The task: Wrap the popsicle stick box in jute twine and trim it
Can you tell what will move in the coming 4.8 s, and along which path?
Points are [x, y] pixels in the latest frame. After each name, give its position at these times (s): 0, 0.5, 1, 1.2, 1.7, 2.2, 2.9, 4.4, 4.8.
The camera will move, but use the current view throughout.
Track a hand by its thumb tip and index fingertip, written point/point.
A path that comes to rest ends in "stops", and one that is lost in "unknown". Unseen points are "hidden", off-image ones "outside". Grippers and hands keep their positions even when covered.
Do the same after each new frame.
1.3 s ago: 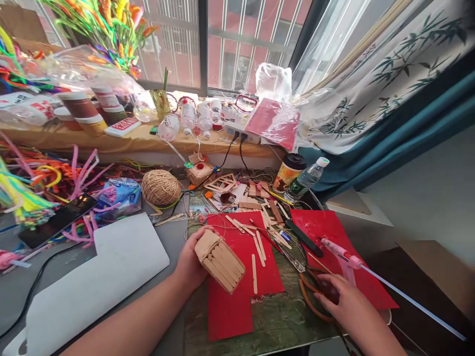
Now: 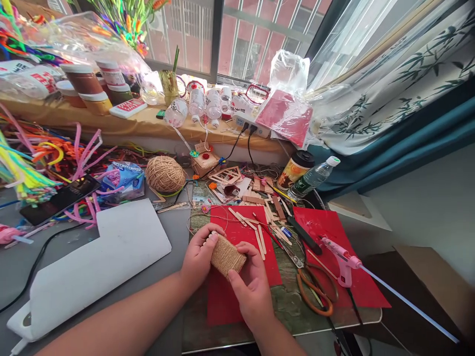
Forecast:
twine-wrapped popsicle stick box: [227, 257] [224, 252] [242, 246] [242, 248] [238, 240] [239, 249] [237, 265] [231, 263] [247, 250]
left hand: [217, 233]/[222, 237] [214, 229]/[218, 230] [236, 245]/[232, 227] [238, 245]/[235, 229] [231, 242]/[219, 213] [225, 234]/[231, 230] [224, 240]/[231, 238] [225, 233]/[230, 237] [208, 210]/[196, 226]
right hand: [232, 267]/[240, 250] [222, 275]/[242, 243] [254, 260]/[262, 237] [254, 257]/[261, 239] [256, 256]/[269, 233] [255, 246]/[252, 234] [254, 293]/[248, 248] [221, 304]/[243, 235] [249, 266]/[268, 231]

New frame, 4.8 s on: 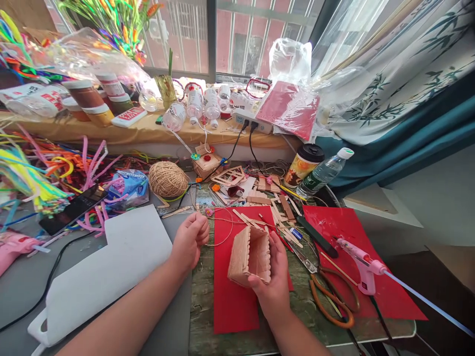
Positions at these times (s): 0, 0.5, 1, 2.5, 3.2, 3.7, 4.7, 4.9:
twine-wrapped popsicle stick box: [250, 256] [246, 257] [242, 259] [241, 260] [240, 260] [246, 264] [246, 272] [257, 265]
left hand: [207, 215]/[196, 232] [194, 207]/[188, 230] [200, 218]/[206, 237] [221, 248]/[219, 245] [221, 249]/[219, 245] [234, 295]/[240, 228] [240, 314]/[251, 241] [245, 299]/[247, 229]
right hand: [252, 275]/[272, 235] [242, 276]/[267, 235] [238, 279]/[261, 236] [237, 282]/[257, 236] [236, 282]/[257, 236] [242, 302]/[266, 240] [232, 322]/[263, 241] [244, 303]/[279, 239]

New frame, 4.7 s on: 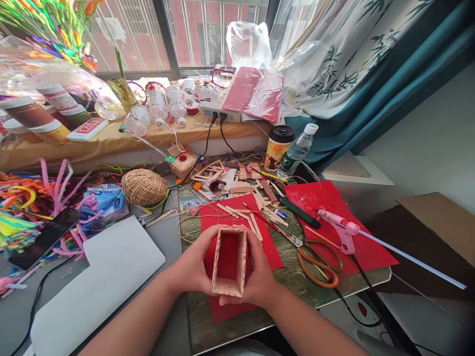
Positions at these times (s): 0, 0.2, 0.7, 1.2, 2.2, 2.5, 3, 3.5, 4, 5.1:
twine-wrapped popsicle stick box: [229, 261] [239, 252] [222, 235] [222, 243] [206, 238] [202, 231] [206, 231] [217, 242] [213, 237] [217, 239]
left hand: [229, 301]/[231, 231] [232, 286]/[226, 221] [220, 250]/[209, 220] [223, 251]/[214, 224] [188, 230]/[212, 225] [181, 219]/[209, 215] [186, 219]/[218, 218] [202, 225]/[228, 229] [200, 220]/[228, 226] [202, 230]/[227, 230]
right hand: [221, 310]/[243, 229] [228, 291]/[257, 223] [243, 253]/[258, 219] [220, 266]/[239, 224] [223, 282]/[213, 255] [227, 267]/[226, 237] [225, 267]/[225, 240] [227, 268]/[222, 241] [237, 258]/[224, 243] [242, 251]/[233, 241]

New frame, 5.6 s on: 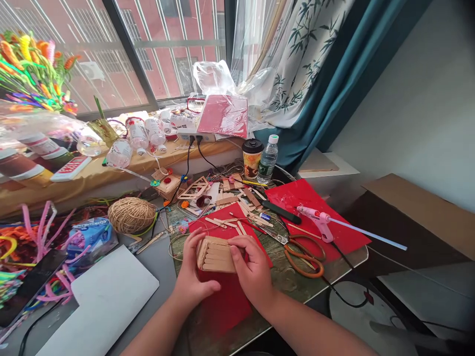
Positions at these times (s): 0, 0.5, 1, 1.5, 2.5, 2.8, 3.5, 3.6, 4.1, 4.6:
twine-wrapped popsicle stick box: [218, 255] [217, 271] [219, 267] [221, 263] [221, 264] [222, 271] stops
orange-handled scissors: [295, 249] [295, 249] [295, 250] [291, 271] [273, 272] [278, 276] [277, 275] [278, 275] [279, 272] [277, 271]
left hand: [218, 276]/[203, 235] [212, 282]/[213, 247] unknown
right hand: [235, 246]/[229, 244] [238, 253]/[234, 259] [305, 259]/[298, 244] [294, 279]/[285, 261] [273, 296]/[274, 267] [275, 292]/[279, 272] [277, 288]/[281, 274] [277, 288]/[282, 274] [282, 281]/[282, 272] [276, 293]/[283, 271]

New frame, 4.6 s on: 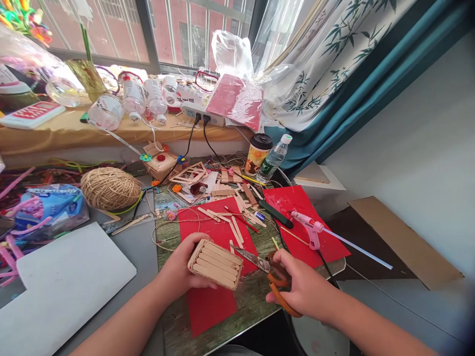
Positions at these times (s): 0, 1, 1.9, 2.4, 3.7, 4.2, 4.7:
twine-wrapped popsicle stick box: [215, 265] [216, 264] [211, 249] [204, 252] stops
orange-handled scissors: [272, 274] [268, 270] [278, 278] [262, 269] [262, 268] [255, 269] [269, 265]
left hand: [216, 289]/[207, 241] [216, 288]/[208, 241] [208, 261]/[203, 225] [166, 267]/[177, 248] [177, 250]/[185, 241] [216, 283]/[221, 286] [204, 271]/[203, 246]
right hand: [268, 296]/[278, 274] [261, 284]/[271, 270] [262, 297]/[267, 260] [253, 277]/[265, 248] [264, 269]/[263, 252] [263, 267]/[253, 256] [273, 264]/[266, 250]

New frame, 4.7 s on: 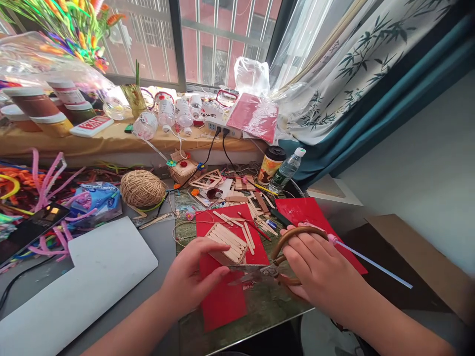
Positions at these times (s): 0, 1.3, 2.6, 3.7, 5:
twine-wrapped popsicle stick box: [226, 245] [226, 245] [246, 273] [246, 270] [247, 268]
orange-handled scissors: [282, 267] [302, 263] [280, 268] [280, 264] [283, 261]
left hand: [222, 266]/[223, 243] [203, 228]/[198, 212] [236, 314]/[232, 243] [234, 308]/[236, 247] [236, 306]/[237, 247]
right hand: [286, 267]/[280, 253] [293, 272]/[302, 252] [272, 278]/[278, 259] [274, 266]/[282, 263] [282, 263]/[286, 260]

